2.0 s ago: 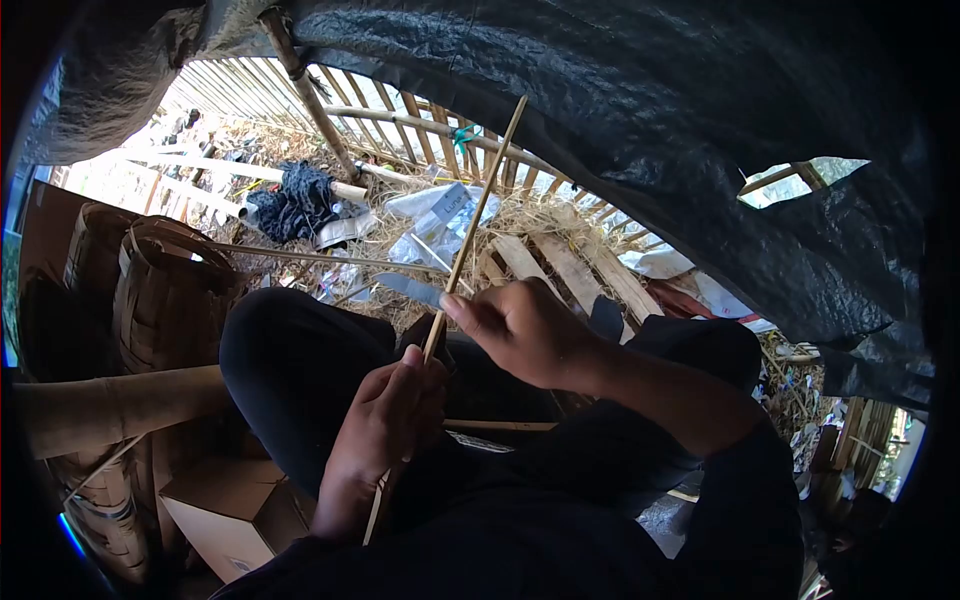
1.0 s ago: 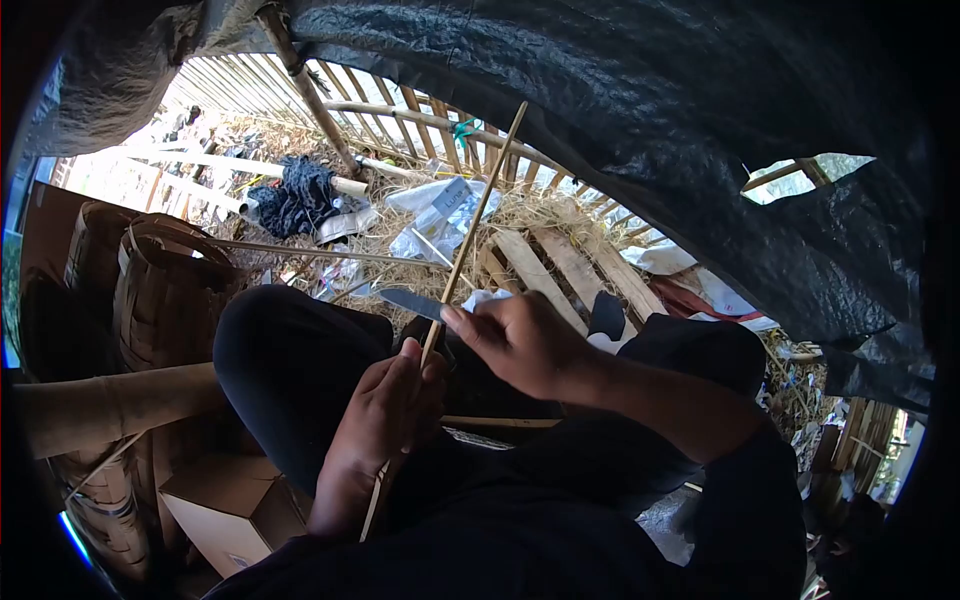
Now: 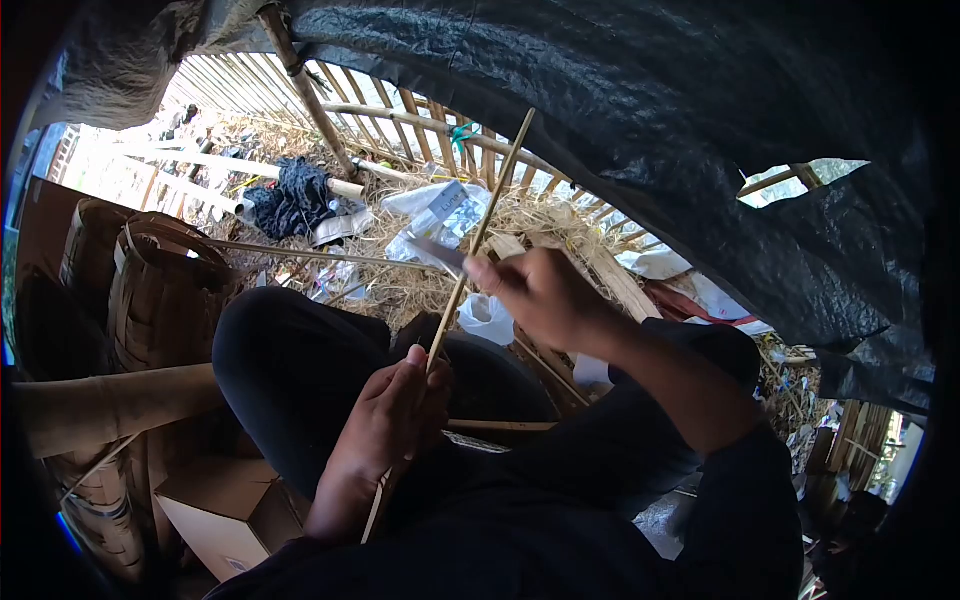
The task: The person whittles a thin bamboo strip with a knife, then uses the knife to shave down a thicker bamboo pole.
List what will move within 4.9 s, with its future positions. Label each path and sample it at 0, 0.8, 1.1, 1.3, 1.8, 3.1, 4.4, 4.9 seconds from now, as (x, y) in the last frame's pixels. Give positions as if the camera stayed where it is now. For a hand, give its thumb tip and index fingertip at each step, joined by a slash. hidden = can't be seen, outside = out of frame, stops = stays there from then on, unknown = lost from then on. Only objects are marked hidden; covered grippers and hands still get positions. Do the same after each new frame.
thin bamboo strip: (446, 319) (440, 315) (445, 315) (439, 314) (436, 316) (511, 311) (466, 312) (448, 308)
knife with pink handle: (462, 265) (473, 247) (481, 231) (450, 282) (434, 311) (574, 165) (473, 305) (475, 277)
left hand: (412, 339)/(438, 381) (409, 336)/(430, 382) (407, 341)/(429, 388) (406, 334)/(427, 382) (402, 335)/(423, 380) (481, 342)/(510, 378) (431, 334)/(466, 376) (417, 337)/(443, 378)
right hand: (475, 265)/(525, 306) (484, 247)/(533, 289) (489, 232)/(536, 287) (470, 272)/(510, 315) (449, 310)/(493, 346) (563, 177)/(573, 208) (492, 288)/(508, 295) (491, 271)/(507, 287)

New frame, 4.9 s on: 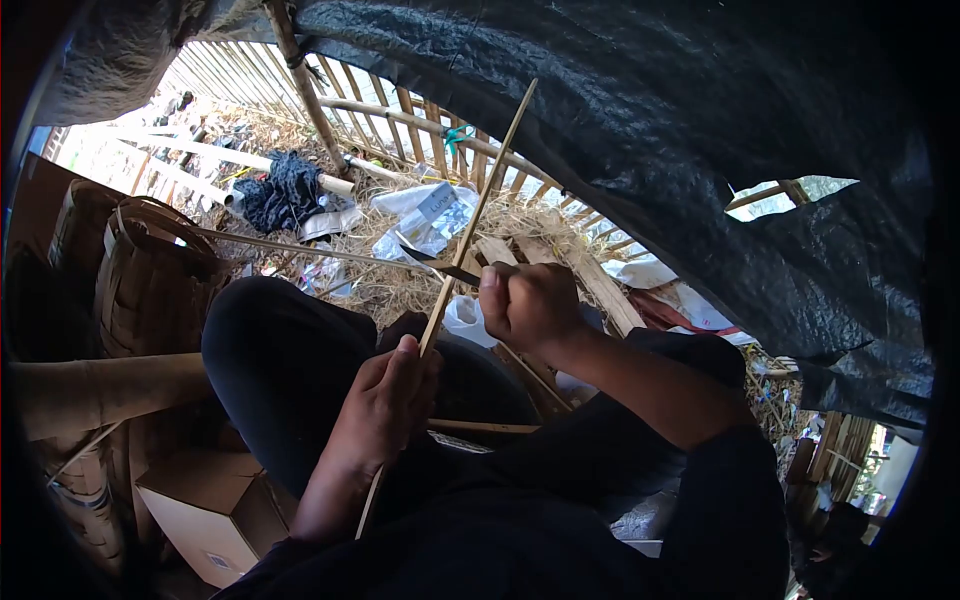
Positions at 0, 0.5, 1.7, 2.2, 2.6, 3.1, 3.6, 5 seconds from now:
thin bamboo strip: (441, 306) (453, 319) (413, 274) (403, 296) (425, 236) (426, 243) (435, 263) (433, 279)
knife with pink handle: (468, 277) (516, 246) (513, 311) (482, 164) (493, 244) (466, 262) (514, 183) (526, 164)
left hand: (409, 334)/(434, 376) (425, 329)/(454, 376) (383, 284)/(426, 297) (418, 208)/(443, 277) (412, 232)/(432, 305) (435, 277)/(432, 267) (436, 278)/(441, 316) (435, 284)/(451, 324)
right hand: (485, 272)/(498, 288) (530, 232)/(542, 259) (510, 312)/(479, 325) (511, 160)/(539, 205) (496, 221)/(517, 258) (486, 210)/(510, 249) (538, 165)/(537, 209) (543, 136)/(551, 178)

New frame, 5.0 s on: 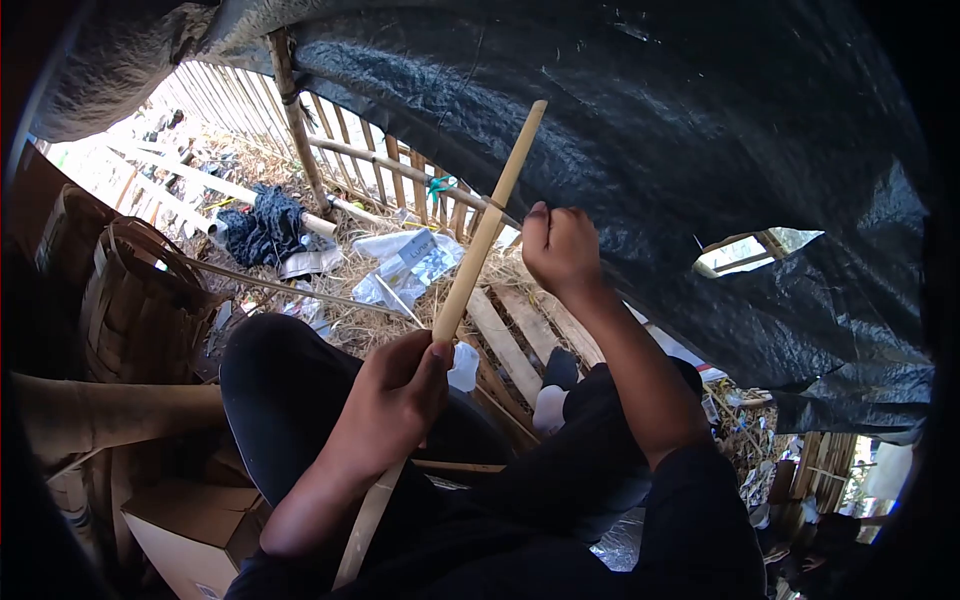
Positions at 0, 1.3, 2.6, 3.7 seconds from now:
thin bamboo strip: (442, 333) (456, 295) (445, 289) (461, 296)
knife with pink handle: (518, 226) (488, 247) (509, 214) (504, 228)
left hand: (446, 338)/(457, 372) (445, 277)/(463, 338) (455, 290)/(445, 342) (468, 294)/(466, 348)
right hand: (534, 202)/(539, 239) (512, 230)/(531, 264) (527, 198)/(535, 234) (516, 207)/(526, 241)

